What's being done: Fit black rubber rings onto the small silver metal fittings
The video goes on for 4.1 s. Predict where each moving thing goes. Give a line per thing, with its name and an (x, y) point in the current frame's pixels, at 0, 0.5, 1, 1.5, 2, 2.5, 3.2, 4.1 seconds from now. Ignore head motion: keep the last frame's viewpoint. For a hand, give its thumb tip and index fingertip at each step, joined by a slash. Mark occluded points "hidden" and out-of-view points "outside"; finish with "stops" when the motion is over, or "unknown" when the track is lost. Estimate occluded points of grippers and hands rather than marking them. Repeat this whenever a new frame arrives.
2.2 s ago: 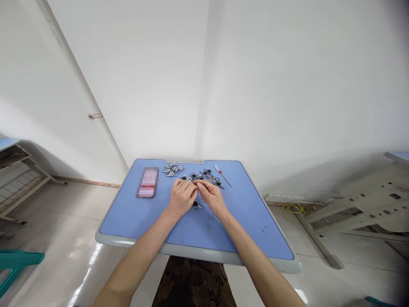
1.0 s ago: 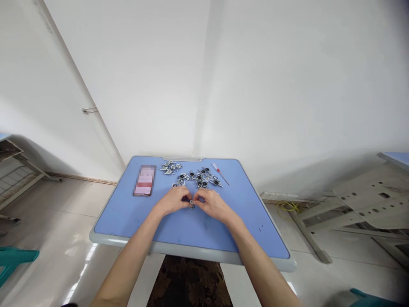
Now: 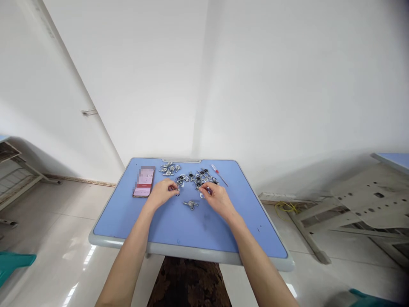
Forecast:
small black rubber ring: (177, 188) (183, 190) (191, 195) (194, 196) (195, 203) (193, 202) hidden hidden
left hand: (176, 191)/(177, 190) (182, 191)/(180, 191) (192, 194)/(188, 195) (193, 195)/(193, 198) (188, 207)/(191, 202) (187, 206)/(192, 203) (192, 207)/(193, 204) (193, 209)/(193, 205)
right hand: (201, 188)/(201, 192) (198, 190)/(198, 193) (193, 194)/(194, 197) (196, 195)/(197, 199) (199, 202)/(198, 204) (195, 200)/(195, 203) (203, 196)/(199, 196) (206, 179)/(204, 187)

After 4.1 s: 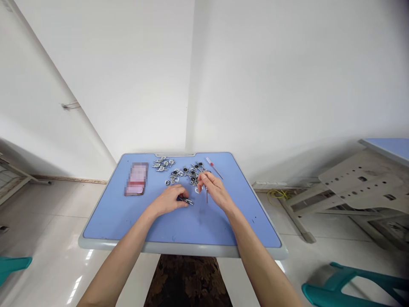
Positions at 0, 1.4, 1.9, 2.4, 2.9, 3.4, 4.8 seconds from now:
thin red-handled pick tool: (207, 191) (192, 190) (190, 191) (190, 192) (190, 190) (208, 177) hidden
flat silver oval washer: (197, 190) (197, 190) (197, 190) (197, 190) (197, 190) (197, 190) (187, 192)
left hand: (188, 205)/(188, 200) (185, 206)/(188, 203) (184, 206)/(188, 202) (182, 204)/(188, 201) (183, 205)/(188, 201) (180, 198)/(185, 197) (187, 190)/(185, 193)
right hand: (200, 174)/(198, 181) (191, 184)/(191, 190) (189, 184)/(190, 190) (189, 185)/(190, 191) (190, 185)/(190, 190) (201, 174)/(203, 179) (186, 193)/(192, 197)

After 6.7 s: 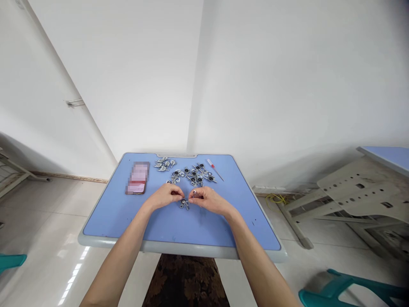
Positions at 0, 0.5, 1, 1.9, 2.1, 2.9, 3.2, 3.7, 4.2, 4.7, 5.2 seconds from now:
left hand: (181, 198)/(184, 200) (181, 198)/(185, 199) (175, 202)/(184, 195) (179, 206)/(180, 206) (179, 209)/(180, 209) (181, 210)/(182, 212) (181, 205)/(182, 203) (181, 204)/(183, 202) (182, 204)/(181, 204) (182, 208)/(182, 209) (186, 202)/(188, 196)
right hand: (189, 199)/(190, 203) (187, 194)/(187, 198) (192, 197)/(183, 195) (194, 202)/(191, 203) (195, 203)/(192, 204) (194, 197)/(193, 198) (194, 199)/(193, 201) (194, 201)/(190, 201) (193, 207)/(191, 209) (192, 213)/(196, 210) (196, 203)/(194, 203)

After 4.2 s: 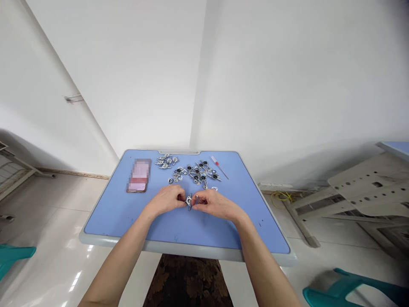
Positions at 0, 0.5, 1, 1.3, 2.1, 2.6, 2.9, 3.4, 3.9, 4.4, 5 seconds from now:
left hand: (185, 204)/(183, 203) (184, 207)/(185, 208) (189, 201)/(191, 195) (189, 199)/(190, 197) (188, 198)/(188, 199) (187, 198)/(188, 200) (186, 200)/(188, 201) (186, 201)/(185, 202) (188, 204)/(190, 200) (186, 202)/(187, 204) (186, 202)/(186, 204)
right hand: (196, 207)/(194, 208) (195, 212)/(199, 210) (199, 202)/(196, 202) (199, 200)/(197, 201) (196, 197)/(197, 201) (194, 198)/(194, 201) (197, 201)/(196, 204) (198, 203)/(200, 207) stops

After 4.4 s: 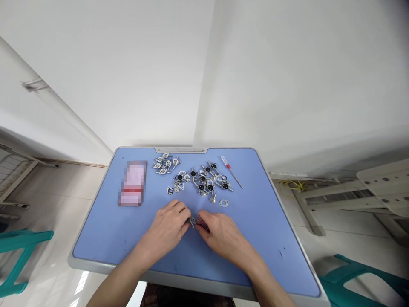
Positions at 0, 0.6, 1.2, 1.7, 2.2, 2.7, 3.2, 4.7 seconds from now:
small silver metal fitting: (192, 222) (192, 222) (191, 223) (191, 223) (191, 222) (193, 225) (193, 225) (197, 233)
thin red-handled pick tool: (202, 224) (202, 224) (202, 224) (203, 222) (203, 225) (204, 228) (212, 230) (221, 223)
left hand: (187, 220)/(188, 224) (187, 221)/(187, 224) (184, 220)/(187, 222) (191, 225)/(190, 223) (192, 228)/(191, 222) (191, 225)/(191, 225) (190, 225)/(190, 227) (192, 231)/(192, 236)
right hand: (201, 223)/(203, 228) (202, 224)/(203, 228) (202, 225)/(200, 224) (201, 221)/(201, 225) (201, 225)/(204, 230) (205, 229)/(207, 234) (211, 233)/(213, 237) (212, 222)/(212, 226)

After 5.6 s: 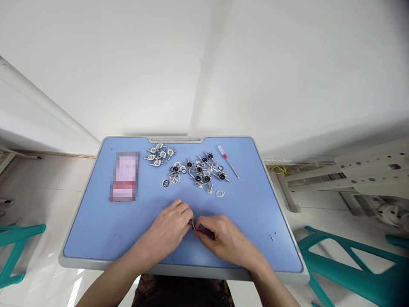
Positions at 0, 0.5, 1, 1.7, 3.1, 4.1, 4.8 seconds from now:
left hand: (188, 219)/(189, 228) (186, 218)/(189, 227) (188, 221)/(190, 225) (190, 223)/(192, 225) (190, 222)/(193, 223) stops
right hand: (199, 229)/(203, 240) (199, 228)/(203, 239) (202, 225)/(205, 231) (202, 222)/(200, 223) (204, 225)/(200, 223) (205, 225)/(199, 222) (205, 229)/(200, 220)

